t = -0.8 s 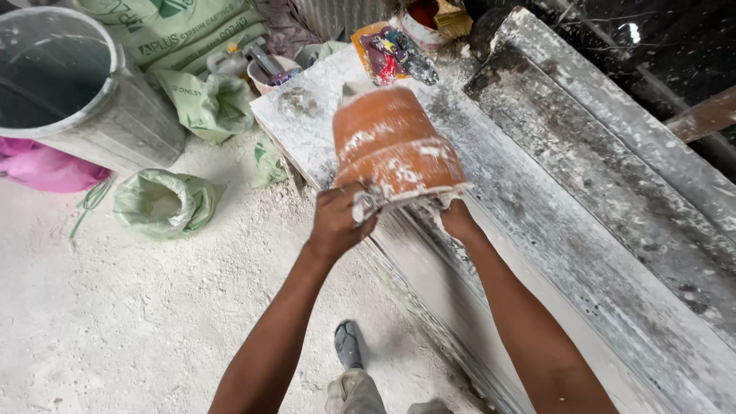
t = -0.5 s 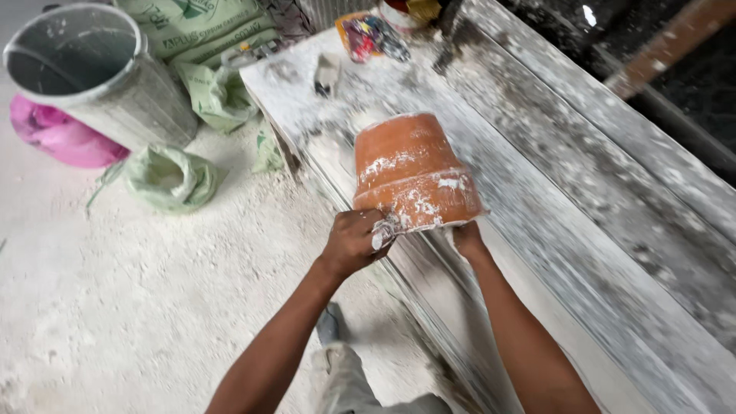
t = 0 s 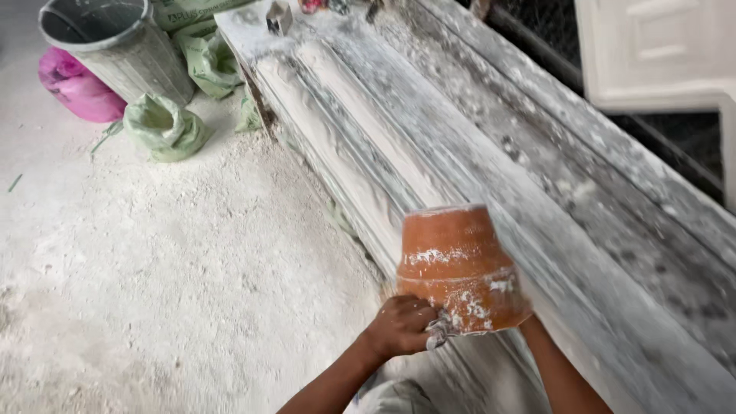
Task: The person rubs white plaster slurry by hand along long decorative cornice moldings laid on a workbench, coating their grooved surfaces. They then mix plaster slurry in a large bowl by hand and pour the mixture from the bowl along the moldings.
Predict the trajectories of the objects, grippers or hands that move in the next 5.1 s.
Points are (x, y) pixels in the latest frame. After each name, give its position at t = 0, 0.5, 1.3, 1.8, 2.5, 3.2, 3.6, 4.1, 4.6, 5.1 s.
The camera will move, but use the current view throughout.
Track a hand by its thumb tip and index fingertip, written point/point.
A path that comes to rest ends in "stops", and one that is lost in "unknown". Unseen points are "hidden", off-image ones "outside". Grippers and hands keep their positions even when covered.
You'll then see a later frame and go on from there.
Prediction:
orange plaster-stained bucket: (460, 273) outside outside outside outside outside outside outside outside outside
left hand: (431, 328)/(441, 325) outside outside outside outside outside outside outside outside outside
right hand: (486, 273)/(482, 261) outside outside outside outside outside outside outside outside outside

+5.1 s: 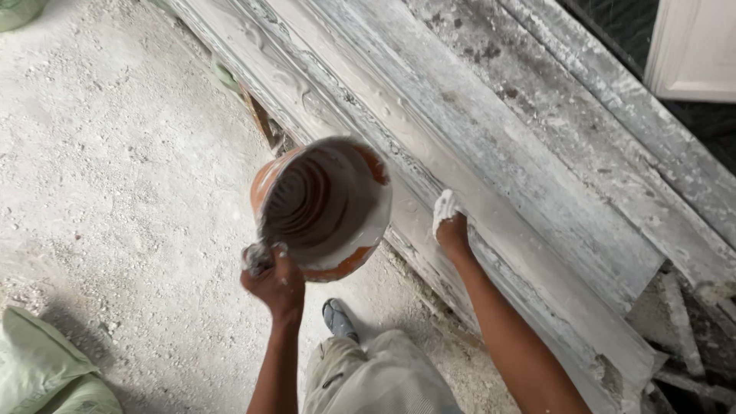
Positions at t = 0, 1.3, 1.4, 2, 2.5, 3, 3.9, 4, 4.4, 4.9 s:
orange plaster-stained bucket: (321, 208) (463, 177) (468, 173) (339, 149) (280, 122) (277, 109) (327, 84) (333, 88) (337, 98) (311, 82)
left hand: (279, 245)/(278, 251) (430, 167)/(431, 157) (432, 157)/(432, 150) (296, 178)/(296, 183) (240, 150)/(242, 160) (231, 115)/(229, 117) (275, 96)/(273, 101) (279, 101)/(276, 104) (286, 116)/(283, 114) (285, 116)/(281, 98)
right hand: (439, 210)/(434, 206) (430, 178)/(420, 182) (427, 175)/(415, 181) (460, 193)/(452, 209) (293, 105)/(288, 108) (301, 119)/(288, 94) (304, 108)/(303, 99) (314, 96)/(316, 88) (348, 71)/(347, 67) (342, 116)/(345, 117)

